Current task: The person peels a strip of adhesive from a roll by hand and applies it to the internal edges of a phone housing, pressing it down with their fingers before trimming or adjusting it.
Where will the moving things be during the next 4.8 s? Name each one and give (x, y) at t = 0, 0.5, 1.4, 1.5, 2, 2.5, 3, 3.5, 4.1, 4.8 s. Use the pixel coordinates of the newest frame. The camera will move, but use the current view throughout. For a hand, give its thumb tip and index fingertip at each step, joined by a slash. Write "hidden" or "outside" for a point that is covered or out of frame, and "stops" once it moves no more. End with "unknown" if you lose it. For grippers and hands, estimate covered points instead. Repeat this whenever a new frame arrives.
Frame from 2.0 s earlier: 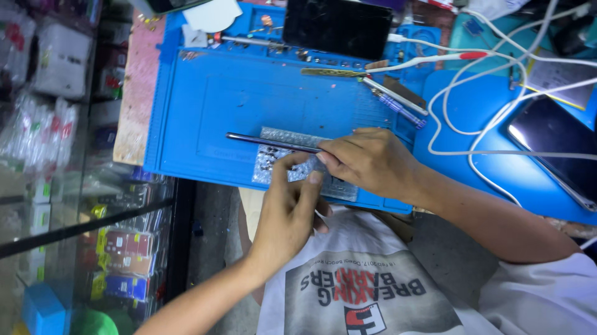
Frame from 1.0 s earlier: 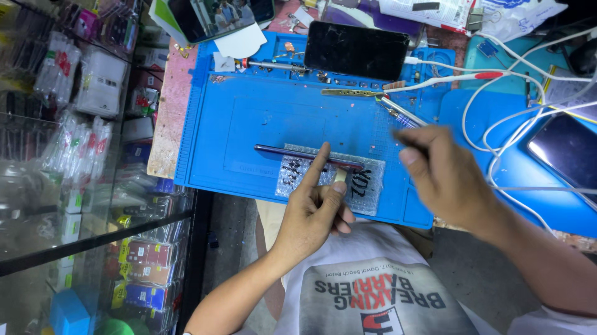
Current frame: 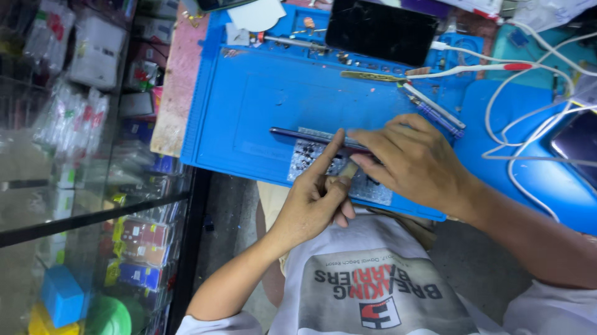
dark smartphone with purple-blue edges: (325, 141) (298, 122) (323, 157) stops
roll of clear adhesive tape: (347, 174) (329, 210) (307, 229) (308, 228) (301, 234) (306, 247) (318, 256) (319, 262) (301, 219) (302, 212)
left hand: (345, 180)/(338, 134) (321, 200)/(322, 165) (318, 249)/(314, 225) (323, 250)/(318, 225) (319, 252)/(313, 226) (299, 254)/(310, 240) (307, 262)/(319, 251) (309, 268)/(317, 254) (324, 252)/(321, 229) (328, 239)/(326, 219)
right hand: (356, 162)/(349, 134) (305, 142)/(296, 116) (341, 241)/(332, 200) (333, 241)/(325, 207) (328, 233)/(328, 225) (328, 240)/(325, 244) (348, 252)/(347, 254) (346, 256)/(346, 253) (335, 233)/(336, 225) (335, 216)/(338, 208)

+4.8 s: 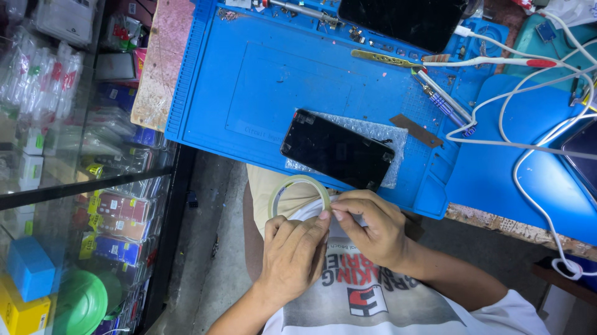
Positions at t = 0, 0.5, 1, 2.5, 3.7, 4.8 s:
dark smartphone with purple-blue edges: (338, 150) (338, 150) (338, 150) (337, 148) (334, 141) (360, 139)
roll of clear adhesive tape: (299, 202) (301, 200) (295, 207) (298, 188) (318, 192) (314, 168)
flat metal cutter blade: (416, 130) (416, 130) (416, 130) (416, 130) hidden (436, 115)
left hand: (325, 232)/(325, 214) (322, 229)/(327, 209) (317, 237)/(316, 219) (303, 190)/(301, 172) (314, 143)/(325, 153) (313, 164)/(302, 126)
right hand: (334, 209)/(338, 201) (329, 209)/(339, 200) (327, 219)/(331, 209) (332, 182)/(331, 142) (335, 154)/(336, 136) (442, 133)/(454, 126)

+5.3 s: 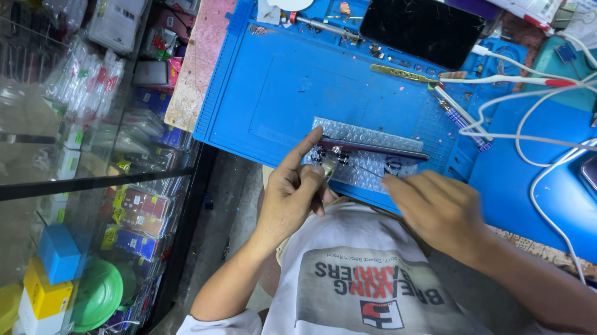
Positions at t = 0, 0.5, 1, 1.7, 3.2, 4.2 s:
dark smartphone with purple-blue edges: (371, 149) (352, 149) (333, 138) (323, 142) (326, 155) (342, 141)
roll of clear adhesive tape: (326, 173) (318, 175) (306, 204) (327, 223) (322, 220) (327, 208)
flat metal cutter blade: (378, 175) (403, 90) stops
left hand: (318, 170)/(317, 132) (310, 172)/(312, 135) (298, 214)/(303, 188) (342, 246)/(339, 217) (326, 197)/(341, 181) (353, 155)/(359, 176)
right hand: (394, 185)/(389, 177) (343, 160)/(363, 153) (339, 172)/(343, 148) (351, 225)/(353, 218) (358, 185)/(344, 160) (359, 159)/(362, 145)

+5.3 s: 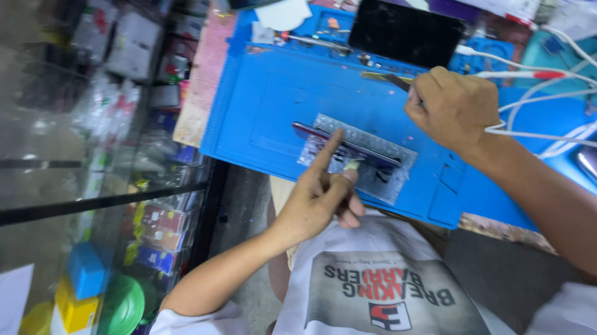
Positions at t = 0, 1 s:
roll of clear adhesive tape: (350, 173) (327, 175)
left hand: (352, 178)/(337, 134) (316, 183)/(308, 129)
right hand: (410, 100)/(421, 100) (358, 155)/(367, 141)

